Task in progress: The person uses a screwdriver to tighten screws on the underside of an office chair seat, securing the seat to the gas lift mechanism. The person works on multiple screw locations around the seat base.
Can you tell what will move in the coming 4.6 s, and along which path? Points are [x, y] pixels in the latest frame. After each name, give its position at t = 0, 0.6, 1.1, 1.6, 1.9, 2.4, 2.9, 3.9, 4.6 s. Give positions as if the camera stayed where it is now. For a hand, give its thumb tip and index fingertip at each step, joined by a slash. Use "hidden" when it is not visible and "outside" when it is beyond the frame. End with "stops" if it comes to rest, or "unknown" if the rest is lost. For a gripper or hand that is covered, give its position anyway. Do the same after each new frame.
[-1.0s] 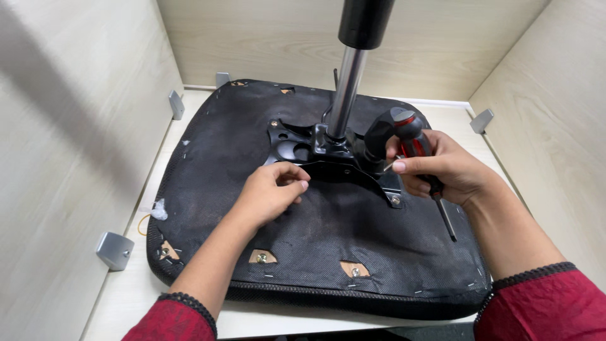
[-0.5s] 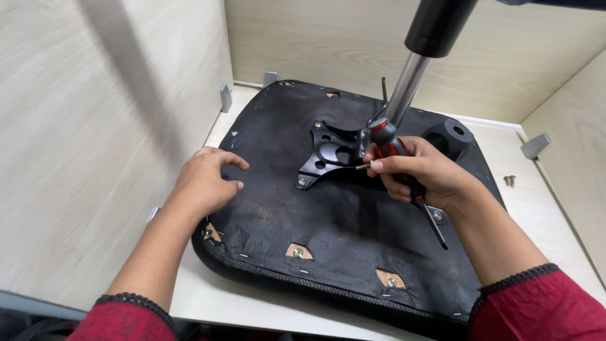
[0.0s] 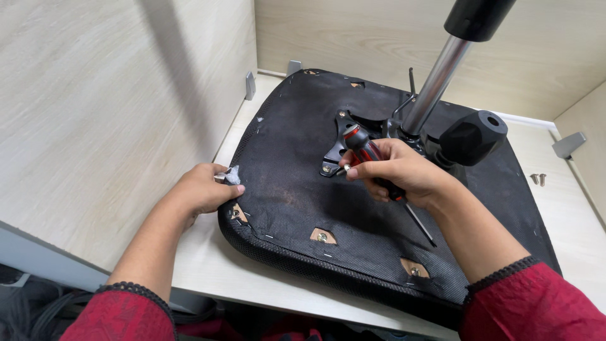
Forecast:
red and black screwdriver: [383, 178] [369, 178] [331, 201] [298, 210] [296, 210] [294, 208] [300, 209] [295, 206] [299, 154]
silver screw: [343, 170] [331, 171] [288, 201] [258, 216] [258, 216] [259, 218] [261, 214] [256, 220] [262, 218]
black office chair seat with gas lift: [379, 175] [395, 173] [399, 175] [387, 175] stops
left hand: [241, 192]/[228, 175] [257, 200]/[240, 182] [265, 201]/[242, 169] [248, 212]/[252, 212] [257, 217]/[251, 211] [253, 217]/[251, 206] [252, 214]/[256, 204] [258, 233]/[256, 208] [263, 230]/[261, 218]
right hand: [353, 174]/[347, 166] [338, 174]/[335, 168] [298, 203]/[293, 198] [265, 221]/[265, 215] [263, 218]/[264, 213] [263, 217]/[263, 210] [266, 209]/[265, 208] [259, 221]/[265, 210] [289, 120]/[287, 107]

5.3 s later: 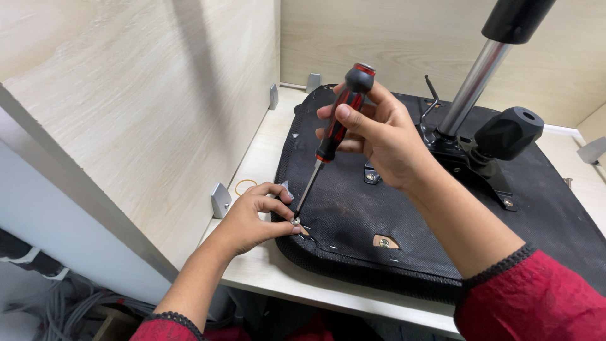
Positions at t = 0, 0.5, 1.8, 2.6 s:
red and black screwdriver: [332, 140] [326, 140] [305, 144] [301, 145]
right hand: [341, 109]/[337, 94] [329, 116]/[326, 89] [303, 133]/[291, 96] [292, 148]/[284, 102]

